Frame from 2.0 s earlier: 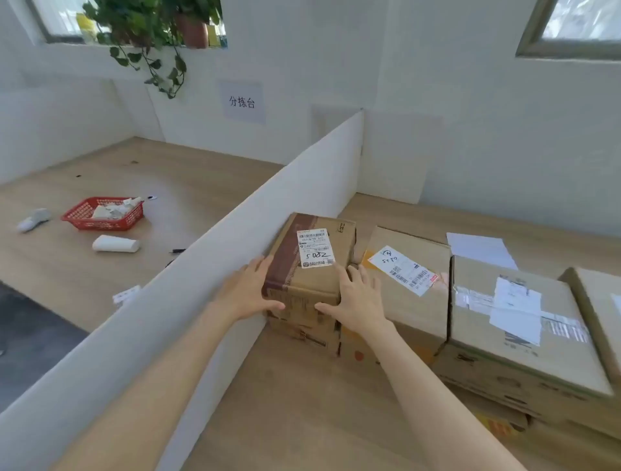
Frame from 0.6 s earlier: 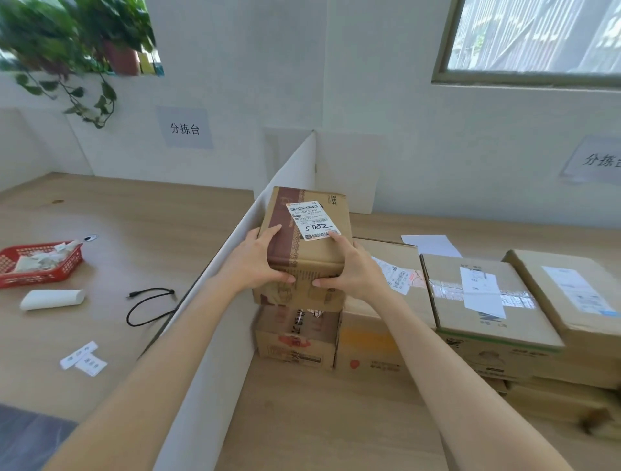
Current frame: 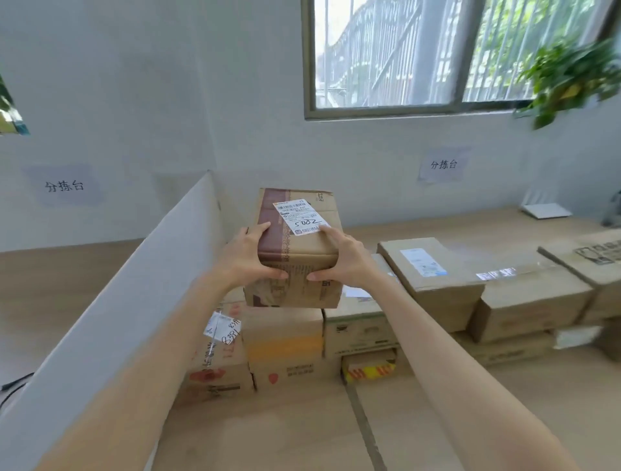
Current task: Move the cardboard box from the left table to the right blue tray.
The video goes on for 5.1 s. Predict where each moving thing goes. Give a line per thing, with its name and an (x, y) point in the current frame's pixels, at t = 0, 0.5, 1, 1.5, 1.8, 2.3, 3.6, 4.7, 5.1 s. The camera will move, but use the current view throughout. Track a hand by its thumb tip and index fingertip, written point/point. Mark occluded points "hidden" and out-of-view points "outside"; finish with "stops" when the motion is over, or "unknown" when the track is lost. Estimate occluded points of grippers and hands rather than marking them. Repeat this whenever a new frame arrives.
cardboard box with maroon stripe: (297, 243) (586, 250) outside outside outside outside outside outside outside
left hand: (288, 277)/(269, 220) (582, 288)/(545, 222) outside outside outside outside outside outside outside
right hand: (309, 276)/(321, 223) (607, 293)/(620, 230) outside outside outside outside outside outside outside

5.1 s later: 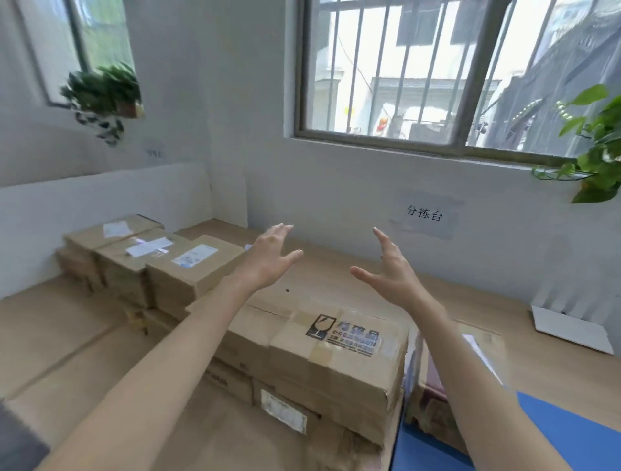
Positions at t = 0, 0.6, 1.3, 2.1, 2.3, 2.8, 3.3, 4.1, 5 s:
cardboard box with orange tape: (109, 241) (109, 241) (109, 241) (109, 241) (109, 241) (105, 237) (97, 224) (110, 187) (157, 368)
left hand: (301, 249)/(290, 223) (23, 246)/(22, 224) outside (70, 248)/(93, 220) (72, 252)/(94, 222) (70, 248)/(92, 223) (66, 227)/(89, 207) (80, 185)/(109, 161) (106, 342)/(204, 268)
right hand: (350, 268)/(375, 226) (79, 249)/(104, 215) (42, 222)/(72, 203) (76, 239)/(111, 225) (75, 246)/(112, 230) (79, 251)/(109, 228) (71, 234)/(102, 214) (83, 193)/(117, 168) (70, 404)/(183, 360)

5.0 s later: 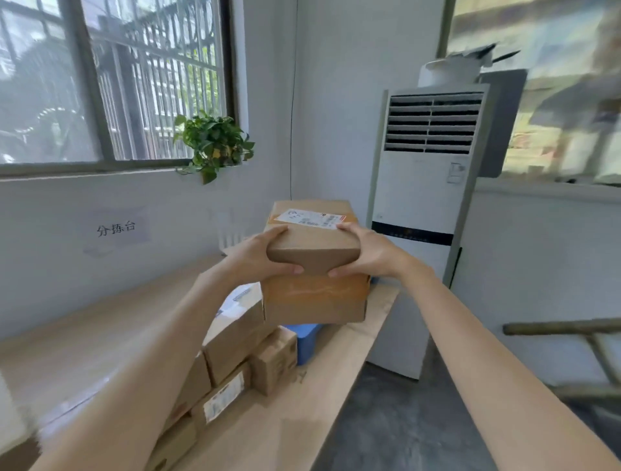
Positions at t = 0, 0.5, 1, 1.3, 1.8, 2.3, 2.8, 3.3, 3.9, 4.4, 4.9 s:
cardboard box with orange tape: (313, 260) (373, 232) (343, 221) (317, 230) (301, 245) (298, 253) (298, 253) (301, 249) (301, 249) hidden hidden
left hand: (302, 267)/(288, 223) (367, 234)/(355, 207) (340, 226)/(326, 207) (318, 239)/(299, 222) (307, 256)/(285, 244) (304, 265)/(283, 253) (304, 267)/(284, 255) (293, 239)/(277, 243) (249, 243)/(234, 241) (125, 349)/(74, 354) outside
right hand: (327, 274)/(336, 223) (384, 239)/(389, 207) (354, 227)/(350, 205) (329, 237)/(320, 217) (315, 253)/(302, 236) (312, 262)/(299, 246) (314, 265)/(300, 248) (304, 246)/(294, 236) (262, 238)/(252, 228) (165, 312)/(142, 294) outside

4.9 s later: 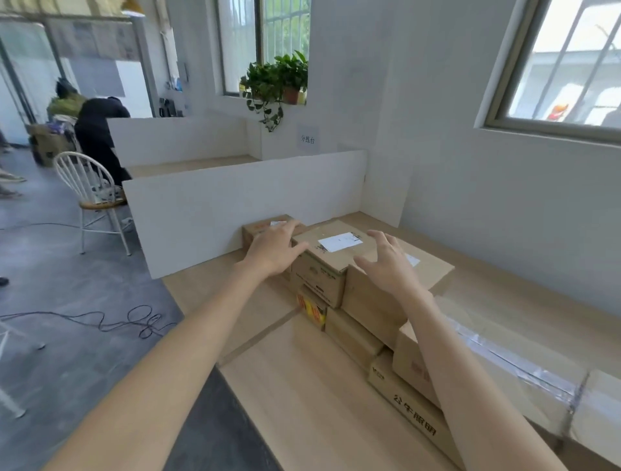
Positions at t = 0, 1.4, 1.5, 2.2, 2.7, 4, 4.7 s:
cardboard box with clear tape and green print: (330, 257) (330, 257) (328, 250) (324, 236) (326, 204) hidden hidden
left hand: (307, 240)/(300, 219) (305, 257)/(320, 233) (304, 256)/(318, 232) (301, 243)/(314, 221) (305, 205)/(318, 184) unknown
right hand: (358, 254)/(368, 229) (322, 266)/(349, 250) (321, 267)/(349, 248) (316, 250)/(346, 229) (322, 215)/(352, 192) unknown

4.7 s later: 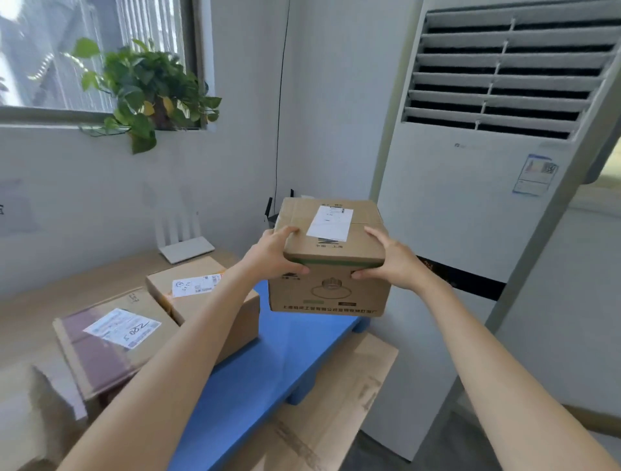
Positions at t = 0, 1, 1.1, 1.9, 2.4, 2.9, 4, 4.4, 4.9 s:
cardboard box with clear tape and green print: (328, 254) (277, 262) (275, 264) (271, 272) stops
left hand: (307, 268)/(298, 225) (275, 278)/(251, 258) (275, 281)/(251, 261) (265, 298)/(251, 270) (272, 283)/(250, 270) (214, 239)/(184, 223) unknown
right hand: (351, 276)/(365, 225) (300, 270)/(290, 243) (299, 272)/(288, 245) (296, 282)/(284, 254) (291, 266)/(282, 248) (242, 219)/(236, 201) unknown

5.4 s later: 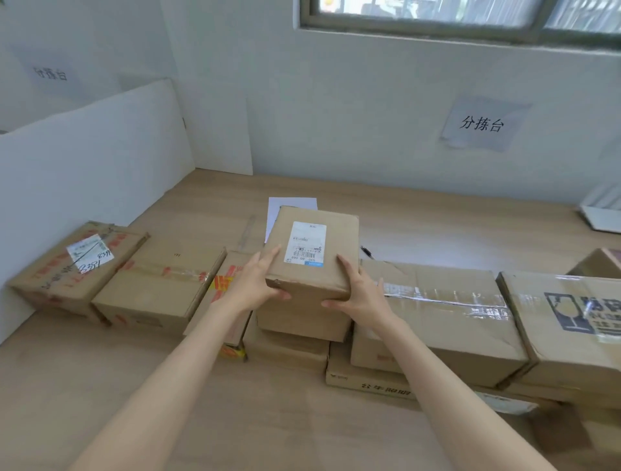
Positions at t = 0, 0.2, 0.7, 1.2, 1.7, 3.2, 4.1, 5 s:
plain cardboard box with white and blue label: (309, 270) (307, 245) (360, 170) outside outside outside outside outside
left hand: (293, 297)/(278, 242) (286, 270)/(272, 214) (343, 176)/(330, 103) outside outside outside outside outside
right hand: (320, 301)/(340, 252) (319, 275)/(339, 224) (396, 191)/(420, 123) outside unknown

